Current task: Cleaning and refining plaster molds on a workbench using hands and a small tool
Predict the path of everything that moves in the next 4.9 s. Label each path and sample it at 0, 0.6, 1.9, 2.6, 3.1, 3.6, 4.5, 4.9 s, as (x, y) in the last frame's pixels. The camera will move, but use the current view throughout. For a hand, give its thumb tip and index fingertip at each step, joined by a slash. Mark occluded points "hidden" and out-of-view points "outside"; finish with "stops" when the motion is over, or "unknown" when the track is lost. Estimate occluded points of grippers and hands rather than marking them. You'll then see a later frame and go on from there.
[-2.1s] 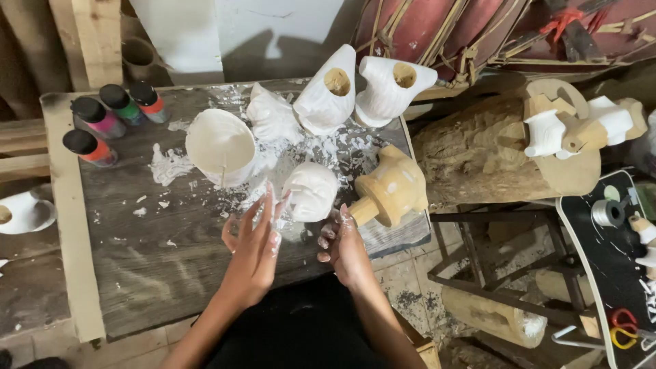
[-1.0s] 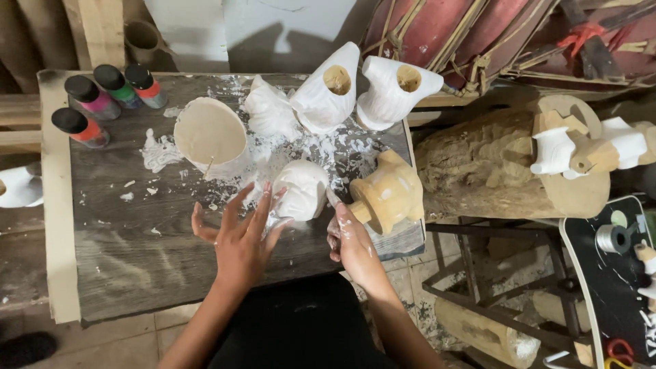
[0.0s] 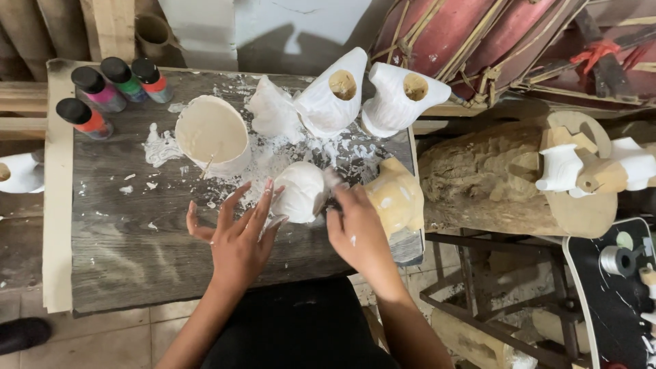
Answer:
left hand: (287, 218)/(275, 187) (290, 224)/(238, 186) (295, 233)/(246, 197) (292, 220)/(244, 186) (277, 217)/(236, 186) (268, 223)/(228, 192) (275, 225)/(236, 180) (264, 223)/(239, 184)
right hand: (334, 213)/(334, 189) (341, 167)/(338, 170) (332, 177)/(325, 169) (343, 167)/(332, 153) (348, 172)/(337, 154) (346, 186)/(327, 167) (336, 206)/(321, 190) (333, 204)/(319, 187)

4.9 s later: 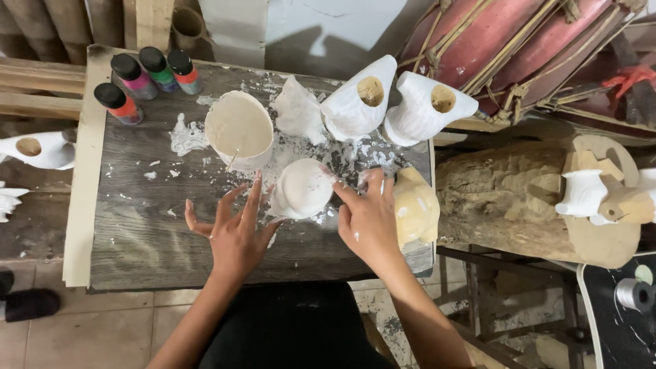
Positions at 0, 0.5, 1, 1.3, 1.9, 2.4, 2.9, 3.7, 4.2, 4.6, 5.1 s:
thin white plaster-coated stick tool: hidden hidden hidden hidden hidden hidden hidden (216, 117) (307, 142) (350, 188) (341, 202)
left hand: (275, 218)/(255, 177) (275, 220)/(257, 177) (278, 214)/(258, 173) (278, 214)/(260, 176) (272, 220)/(255, 181) (248, 225)/(233, 207) (235, 190)/(214, 150) (212, 169)/(200, 143) (201, 152)/(188, 139) (217, 175)/(198, 146) (217, 177)/(195, 151)
right hand: (346, 205)/(334, 187) (341, 220)/(328, 201) (330, 230)/(305, 200) (334, 216)/(324, 190) (342, 240)/(343, 199) (382, 225)/(391, 213) (349, 213)/(362, 184) (233, 131)/(244, 132) (363, 144)/(357, 143) (399, 193)/(394, 194) (362, 214)/(358, 206)

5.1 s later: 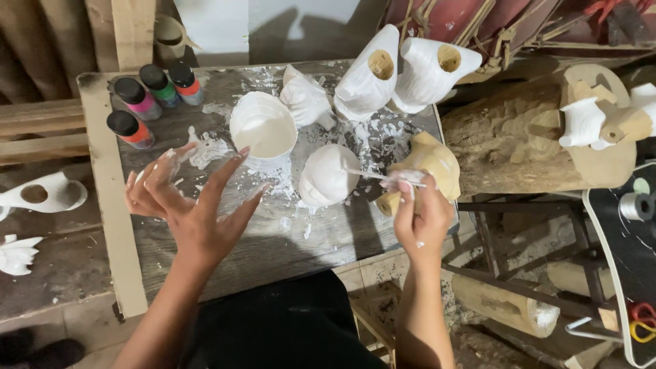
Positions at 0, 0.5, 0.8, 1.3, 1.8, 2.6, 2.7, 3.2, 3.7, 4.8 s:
white cup of plaster: (263, 127) (263, 127) (263, 127) (263, 129) (251, 140) (253, 170) (254, 168) (261, 162) (265, 172) (266, 171)
thin white plaster-coated stick tool: (381, 177) (381, 184) (378, 183) (382, 165) (387, 165) (386, 173) (388, 160) (397, 167) (363, 156) (300, 161)
left hand: (265, 179)/(241, 158) (273, 188)/(231, 151) (279, 183)/(248, 148) (271, 158)/(247, 160) (251, 167)/(246, 174) (249, 203)/(260, 207) (256, 202)/(262, 205) (262, 190)/(275, 195) (274, 203)/(276, 203) (311, 225)/(305, 207)
right hand: (406, 183)/(399, 177) (413, 196)/(406, 187) (413, 195)/(406, 186) (410, 177)/(408, 184) (420, 175)/(415, 176) (423, 176)/(412, 174) (426, 163)/(416, 160) (431, 168)/(421, 164) (411, 156)/(399, 149) (374, 159)/(362, 150)

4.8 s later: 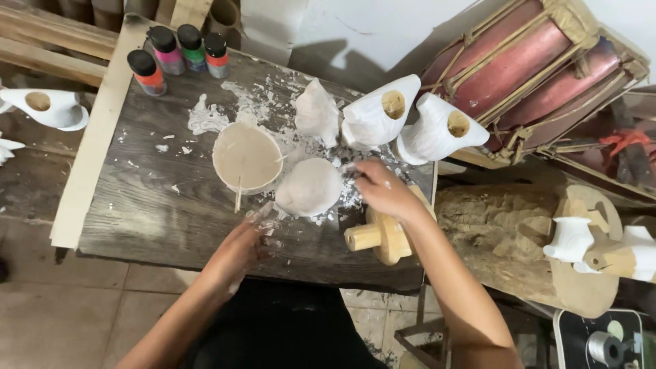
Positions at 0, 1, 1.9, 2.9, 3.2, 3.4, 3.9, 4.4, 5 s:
white plaster-coated puppet head: (310, 188) (312, 187) (310, 188) (341, 198) (339, 150) (305, 88) (261, 53) (259, 70) (263, 93)
left hand: (269, 224)/(272, 208) (279, 207)/(279, 198) (269, 209)/(281, 196) (294, 250)/(300, 208) (276, 216)/(276, 157) (213, 117)/(248, 121) (186, 28)/(223, 82) (185, 49)/(215, 119) (207, 79)/(228, 124)
right hand: (354, 187)/(347, 175) (352, 188)/(339, 169) (347, 187)/(337, 168) (393, 200)/(366, 171) (406, 150)/(373, 116) (378, 90)/(348, 53) (307, 43)/(287, 31) (282, 53)/(266, 54) (279, 61)/(266, 65)

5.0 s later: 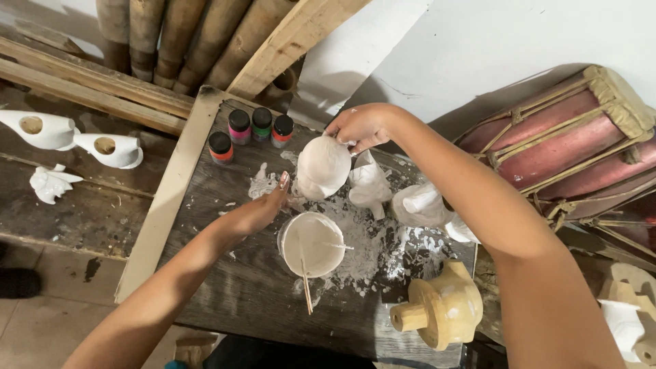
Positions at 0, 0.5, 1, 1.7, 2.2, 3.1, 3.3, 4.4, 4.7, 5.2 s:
bare wooden puppet torso with peg: (443, 306) (443, 306) (443, 306) (443, 306) (451, 308) (458, 308) (459, 309) (459, 315) (462, 326) (455, 320)
left hand: (289, 177)/(292, 202) (273, 162)/(287, 197) (217, 190)/(279, 181) outside outside/(469, 322) (468, 342)/(461, 295) (469, 344)/(462, 298) (456, 322)/(456, 310) (446, 317)/(434, 315) (425, 307)/(421, 304)
right hand: (342, 142)/(326, 140) (345, 134)/(331, 127) (469, 202)/(464, 173) outside/(506, 332) (458, 350)/(479, 323) (502, 356)/(495, 332) (500, 354)/(493, 334) (489, 312)/(487, 297) (471, 300)/(487, 300) (470, 297)/(457, 290)

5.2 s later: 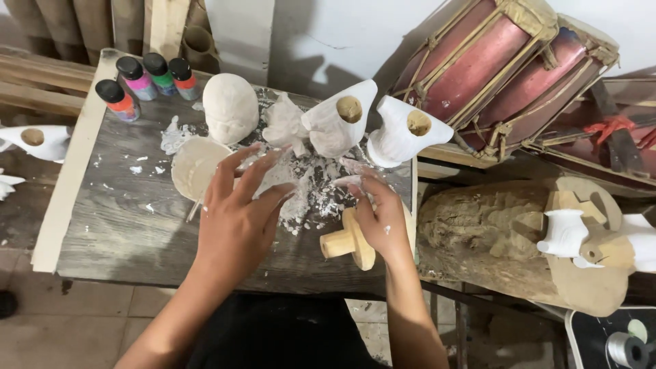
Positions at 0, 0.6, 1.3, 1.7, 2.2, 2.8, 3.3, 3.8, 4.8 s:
white cup of plaster: (198, 169) (197, 169) (197, 168) (202, 168) (216, 176) (222, 182) (209, 171) stops
thin white plaster-coated stick tool: hidden hidden (224, 154) (205, 164) (282, 176) (364, 153) (370, 155) (361, 156) (350, 155)
left hand: (288, 193)/(287, 192) (265, 165)/(241, 156) (152, 146)/(167, 127) (167, 218)/(171, 126) (213, 209)/(178, 129) (229, 212)/(208, 156) (228, 208)/(144, 124) (240, 233)/(121, 170) (280, 232)/(241, 185)
right hand: (360, 193)/(347, 189) (318, 192)/(323, 181) (225, 161)/(226, 153) (231, 175)/(234, 187) (330, 193)/(321, 190) (404, 174)/(396, 169) (404, 176)/(398, 185) (393, 176)/(385, 176) (381, 182)/(368, 172)

